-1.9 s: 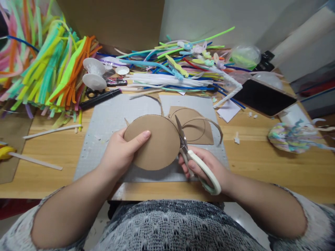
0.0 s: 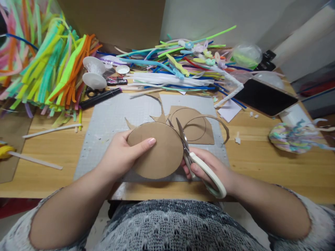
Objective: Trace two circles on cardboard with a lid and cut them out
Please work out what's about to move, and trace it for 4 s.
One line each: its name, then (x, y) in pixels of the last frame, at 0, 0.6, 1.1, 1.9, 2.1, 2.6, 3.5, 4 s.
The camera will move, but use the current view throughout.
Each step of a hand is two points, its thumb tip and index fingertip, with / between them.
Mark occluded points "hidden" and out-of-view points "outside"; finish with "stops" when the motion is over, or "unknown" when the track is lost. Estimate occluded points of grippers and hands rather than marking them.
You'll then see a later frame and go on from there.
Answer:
white-handled scissors: (193, 158) (192, 158) (192, 159) (190, 161) (189, 161) (203, 144) (298, 104) (212, 111)
round cardboard disc: (155, 150) (155, 151) (152, 152) (145, 153) (143, 153) (147, 131) (142, 114) (142, 114)
thin curled cardboard strip: (210, 116) (211, 115) (211, 118) (210, 124) (210, 123) (213, 125) (213, 125) (204, 131)
left hand: (158, 143)/(156, 137) (156, 143)/(155, 137) (151, 142)/(150, 136) (147, 143)/(145, 141) (146, 141)/(145, 139) (130, 117)/(134, 121) (134, 121)/(134, 108) (190, 151)/(197, 134)
right hand: (189, 166)/(185, 169) (186, 169)/(186, 170) (185, 171)/(191, 173) (182, 174)/(191, 177) (182, 176)/(190, 177) (201, 151)/(193, 159) (296, 102)/(260, 113) (203, 120)/(210, 115)

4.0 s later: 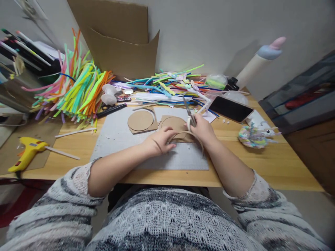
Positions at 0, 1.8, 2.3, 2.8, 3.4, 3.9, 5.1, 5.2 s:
white-handled scissors: (191, 118) (209, 124) (208, 123) (208, 115) (220, 115) (208, 116) (193, 104) (204, 103)
round cardboard disc: (141, 121) (141, 121) (141, 121) (141, 121) (142, 122) (140, 121) (118, 133) (116, 134)
cardboard square with traced circle: (175, 128) (183, 114) (180, 115) (173, 120) (183, 111) (176, 117) (167, 109) (173, 106)
right hand: (185, 125)/(190, 121) (199, 119)/(205, 117) (197, 119)/(202, 116) (193, 121)/(197, 118) (202, 116)/(206, 116) (193, 118)/(198, 118) (182, 109)/(186, 107) (190, 107)/(194, 107)

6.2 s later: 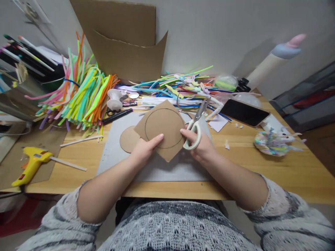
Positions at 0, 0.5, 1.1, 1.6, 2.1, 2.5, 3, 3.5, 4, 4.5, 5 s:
white-handled scissors: (195, 125) (185, 149) stops
cardboard square with traced circle: (163, 129) (152, 132) (152, 133) (154, 137) (154, 137) (154, 137) (153, 136) (156, 139) (156, 140) (155, 140) (152, 138)
left hand: (162, 134)/(161, 126) (151, 139)/(148, 129) (152, 140)/(147, 131) (152, 143)/(147, 132) (152, 144)/(150, 135) (151, 144)/(148, 134) (151, 141)/(146, 130) (153, 138)/(146, 126) (152, 140)/(147, 127) (151, 140)/(144, 127) (150, 137)/(143, 125)
right hand: (182, 129)/(185, 128) (183, 153)/(177, 158) (184, 154)/(179, 161) (185, 155)/(176, 160) (184, 156)/(178, 161) (183, 155)/(178, 162) (181, 154)/(179, 161) (181, 153)/(176, 161) (184, 152)/(177, 160) (182, 151)/(180, 161) (180, 152)/(180, 161)

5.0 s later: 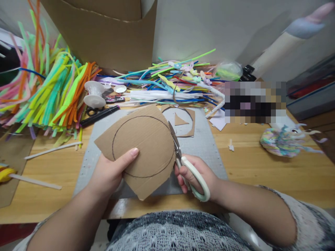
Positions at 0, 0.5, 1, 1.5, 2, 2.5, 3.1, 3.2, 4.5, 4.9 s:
cardboard square with traced circle: (141, 148) (146, 152) (146, 152) (145, 152) (143, 152) (144, 146) (147, 153) (147, 153) (144, 150) (145, 153)
left hand: (137, 148)/(129, 129) (141, 153)/(136, 133) (142, 152)/(134, 130) (140, 153)/(132, 131) (138, 150)/(129, 129) (138, 143)/(138, 136) (143, 147)/(140, 142) (143, 147)/(140, 142) (135, 140)/(136, 136) (143, 145)/(140, 139)

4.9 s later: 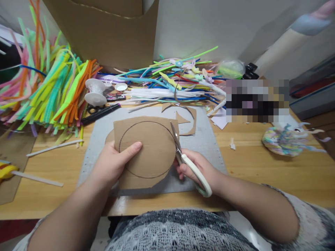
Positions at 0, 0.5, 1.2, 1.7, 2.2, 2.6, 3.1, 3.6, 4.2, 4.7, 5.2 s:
right hand: (177, 168)/(179, 169) (177, 164)/(178, 169) (176, 167)/(184, 175) (176, 167)/(185, 174) (181, 162)/(180, 173) (184, 157)/(177, 174) (185, 162)/(178, 173) (184, 162)/(180, 173) (181, 164)/(182, 171) (179, 166)/(184, 174) (179, 167)/(186, 174)

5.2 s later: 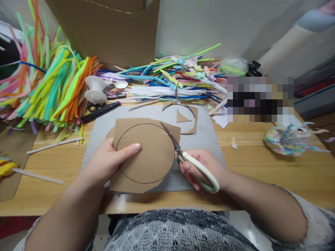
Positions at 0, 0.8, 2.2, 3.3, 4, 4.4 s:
white-handled scissors: (185, 156) (187, 154) (185, 156) (185, 157) (188, 150) (192, 152)
cardboard square with traced circle: (144, 153) (149, 160) (147, 151) (146, 153) (149, 142) (150, 136)
left hand: (143, 145)/(141, 137) (146, 154)/(148, 149) (137, 141)/(137, 141) (137, 142)/(138, 140) unknown
right hand: (179, 165)/(186, 173) (186, 159)/(185, 171) (177, 167)/(183, 170) (179, 165)/(190, 174) (179, 156)/(181, 164) (189, 157)/(182, 164)

